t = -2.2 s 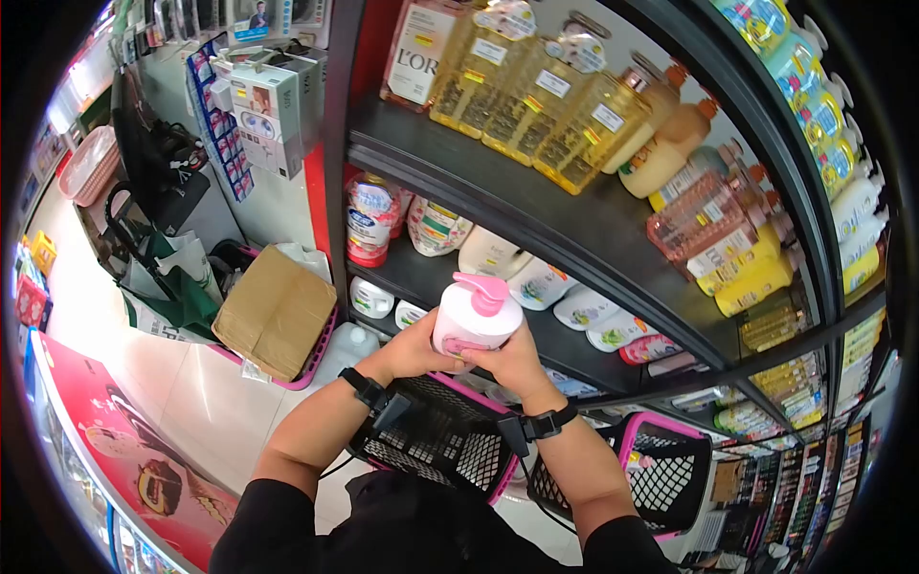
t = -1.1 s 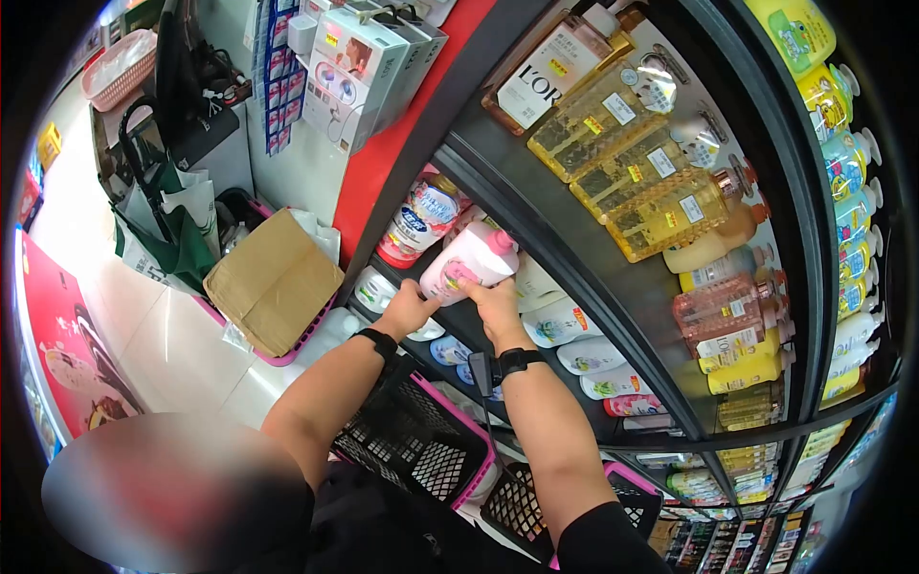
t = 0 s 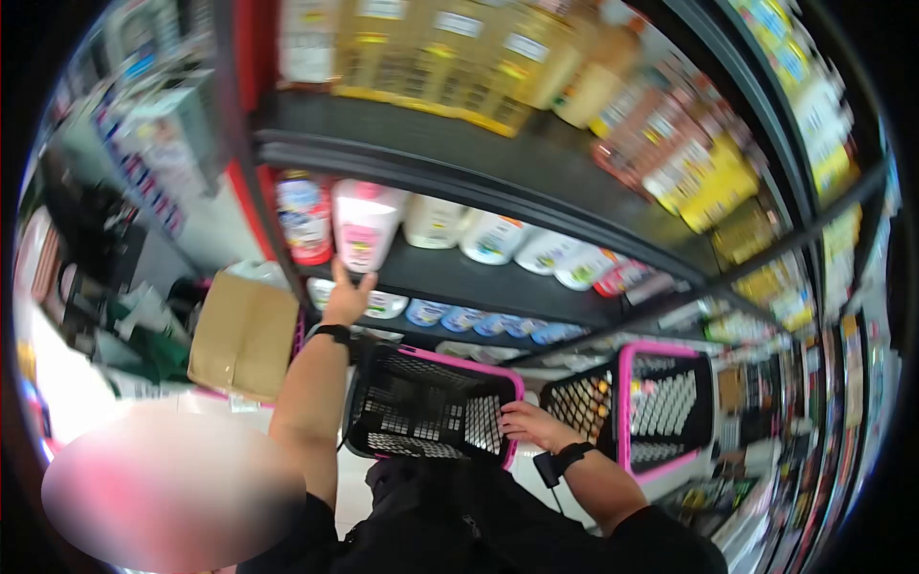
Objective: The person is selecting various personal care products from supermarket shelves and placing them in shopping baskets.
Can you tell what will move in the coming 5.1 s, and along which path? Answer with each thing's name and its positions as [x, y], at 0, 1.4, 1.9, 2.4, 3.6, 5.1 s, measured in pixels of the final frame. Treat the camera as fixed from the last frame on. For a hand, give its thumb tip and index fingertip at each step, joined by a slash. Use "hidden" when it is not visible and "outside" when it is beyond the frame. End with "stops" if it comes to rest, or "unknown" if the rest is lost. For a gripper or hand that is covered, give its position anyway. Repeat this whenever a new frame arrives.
white bottle with pink pump: hidden [648, 390] [642, 387] [648, 397] [726, 421] [432, 244]
left hand: [372, 278]/[331, 256] [420, 491]/[400, 484] [400, 548]/[380, 545] [437, 514]/[417, 508] [696, 453]/[680, 412] [431, 273]/[399, 260]
right hand: [504, 417]/[500, 410] [648, 396]/[654, 383] [640, 391]/[647, 383] [647, 396]/[652, 392] [740, 394]/[735, 381] [438, 222]/[441, 216]

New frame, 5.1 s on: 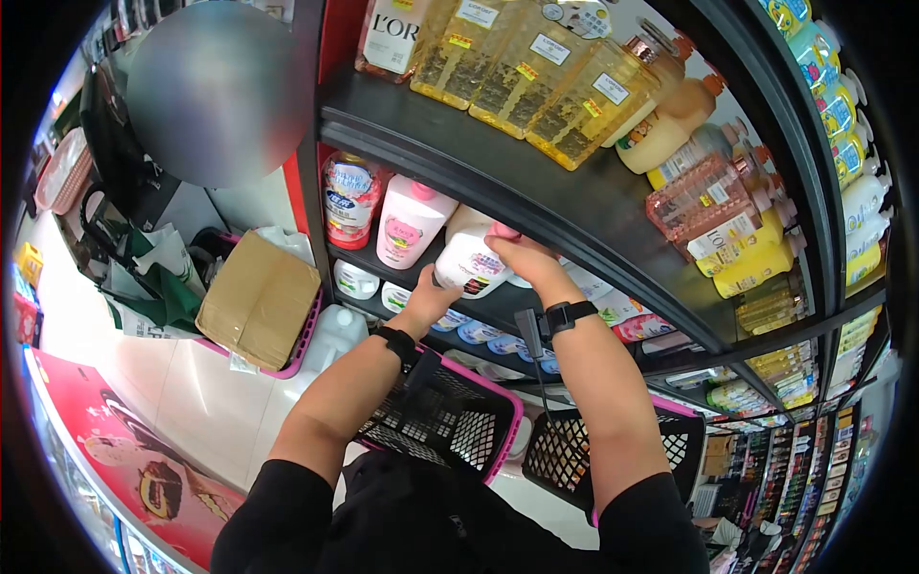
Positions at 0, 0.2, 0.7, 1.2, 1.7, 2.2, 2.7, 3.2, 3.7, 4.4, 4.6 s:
yellow pump bottle: [619, 435] [619, 435] [619, 435] [619, 435] [619, 435] [619, 435] [619, 435] [619, 435] [619, 436] [651, 441] [696, 454]
left hand: [464, 287]/[434, 266] [458, 292]/[426, 259] [459, 297]/[440, 271] [454, 294]/[435, 272] [459, 289]/[442, 259] [455, 290]/[443, 270] [440, 282]/[430, 269] [370, 473]/[359, 474] [397, 506]/[385, 501] [419, 459]/[411, 456] [536, 436]/[531, 427]
right hand: [483, 240]/[487, 234] [492, 242]/[496, 231] [464, 294]/[487, 277] [463, 295]/[487, 276] [463, 293]/[487, 275] [471, 319]/[493, 300] [527, 473]/[533, 452] [642, 456]/[644, 444] [623, 439]/[627, 429] [653, 441]/[658, 437] [699, 453]/[705, 451]

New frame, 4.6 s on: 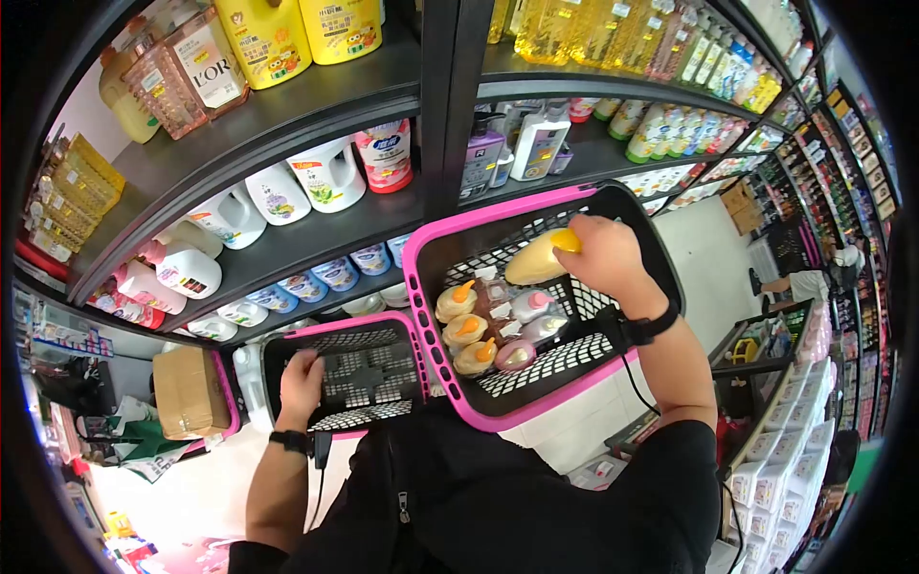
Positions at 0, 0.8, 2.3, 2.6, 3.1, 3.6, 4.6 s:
yellow pump bottle: [540, 257] [292, 350] [234, 240] [228, 244] stops
left hand: [319, 362]/[314, 355] [309, 406]/[308, 350] [258, 475]/[258, 469] [258, 480]/[260, 474] [254, 482]/[255, 475] [298, 494]/[299, 494] [333, 515]/[328, 512]
right hand: [563, 249]/[578, 237] [280, 365]/[264, 301] [246, 269]/[245, 238] [246, 271]/[240, 240] [249, 270]/[242, 239] [295, 305]/[288, 257] [534, 295]/[534, 294]

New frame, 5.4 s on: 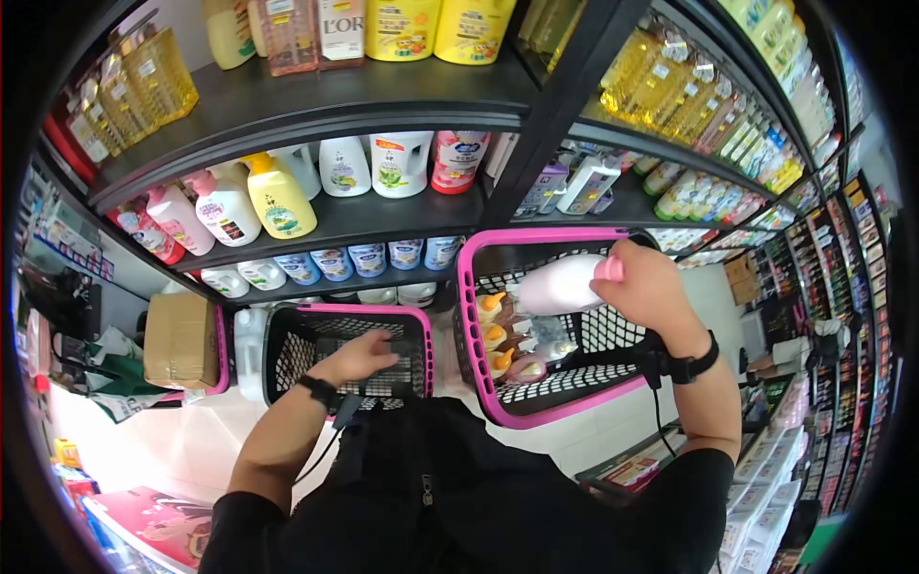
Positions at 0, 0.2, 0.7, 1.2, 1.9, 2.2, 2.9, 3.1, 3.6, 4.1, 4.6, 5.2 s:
white bottle with pink pump: [563, 284] [476, 284] [338, 245] [325, 197] [346, 189] stops
white bottle with white pump: [553, 349] hidden hidden hidden hidden hidden hidden hidden hidden hidden [591, 323] [501, 352]
left hand: [393, 362]/[386, 338] [432, 350]/[428, 274] [321, 290]/[327, 278] [301, 343]/[309, 338] [280, 449]/[289, 447] [284, 473]/[290, 472] [294, 475]/[301, 474] [305, 466]/[305, 465] [327, 470]/[325, 467] [300, 473]/[303, 477] [414, 337]/[414, 328] [470, 388]/[476, 338]
right hand: [599, 284]/[617, 269] [537, 259]/[560, 234] [345, 214]/[373, 193] [327, 173]/[341, 161] [362, 210]/[372, 176] [347, 213]/[358, 177] [404, 248]/[403, 211] [514, 279]/[514, 275] [546, 341]/[552, 333] [560, 350]/[566, 347] [622, 328]/[623, 325] [577, 366]/[553, 317]

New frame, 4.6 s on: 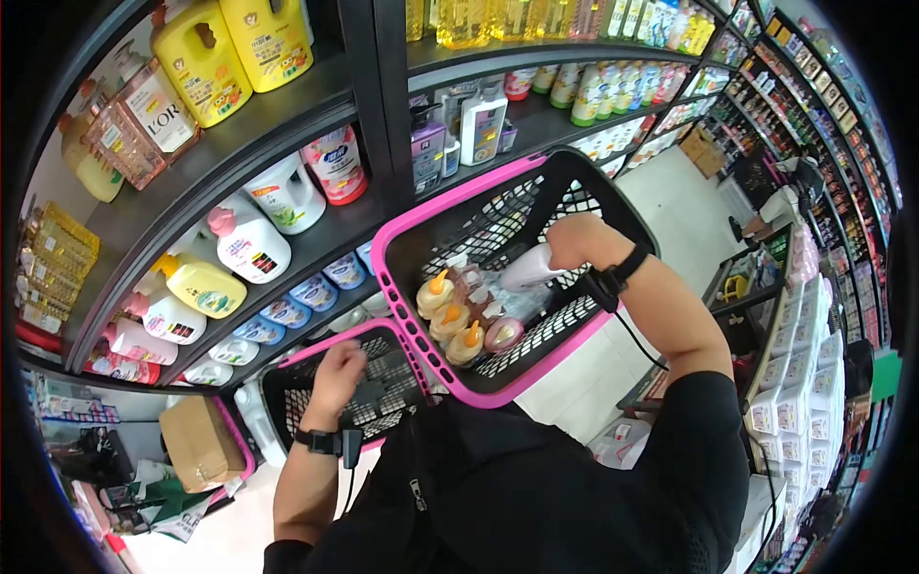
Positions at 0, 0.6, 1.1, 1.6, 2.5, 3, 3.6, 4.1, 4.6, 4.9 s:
white bottle with white pump: [530, 267] [407, 351] [344, 308] [301, 235] [299, 219] stops
left hand: [360, 356]/[360, 347] [406, 393]/[393, 341] [356, 363]/[334, 318] [326, 455]/[319, 453] [359, 521]/[366, 527] [366, 523]/[370, 530] [344, 496]/[348, 504] [367, 504]/[366, 509] [394, 508]/[393, 510] [386, 517]/[386, 521]
right hand: [565, 259]/[567, 254] [445, 354]/[410, 304] [334, 326]/[328, 259] [294, 249]/[286, 208] [301, 231]/[296, 200] [312, 223]/[318, 193] [483, 267]/[495, 267] [504, 344]/[495, 335] [491, 337]/[495, 332] [501, 339]/[495, 325]

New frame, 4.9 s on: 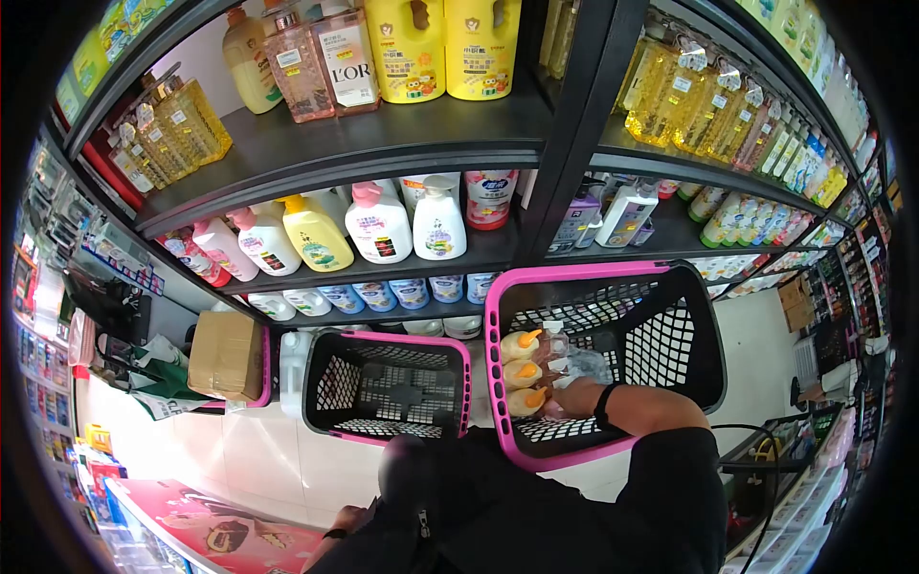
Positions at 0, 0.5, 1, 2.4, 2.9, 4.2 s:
pink-red bottle with gold pump: [556, 403] [558, 368] [472, 259] [475, 215] [479, 213] [496, 212]
left hand: [363, 510]/[360, 513] [380, 422]/[377, 426] [472, 299]/[451, 267] [494, 257]/[468, 249] [489, 254]/[470, 252] [442, 198]/[419, 200]
right hand: [560, 413]/[560, 398] [623, 369]/[641, 345] [506, 232]/[531, 217] [481, 203]/[497, 186] [487, 202]/[502, 190] [487, 269]/[486, 250]

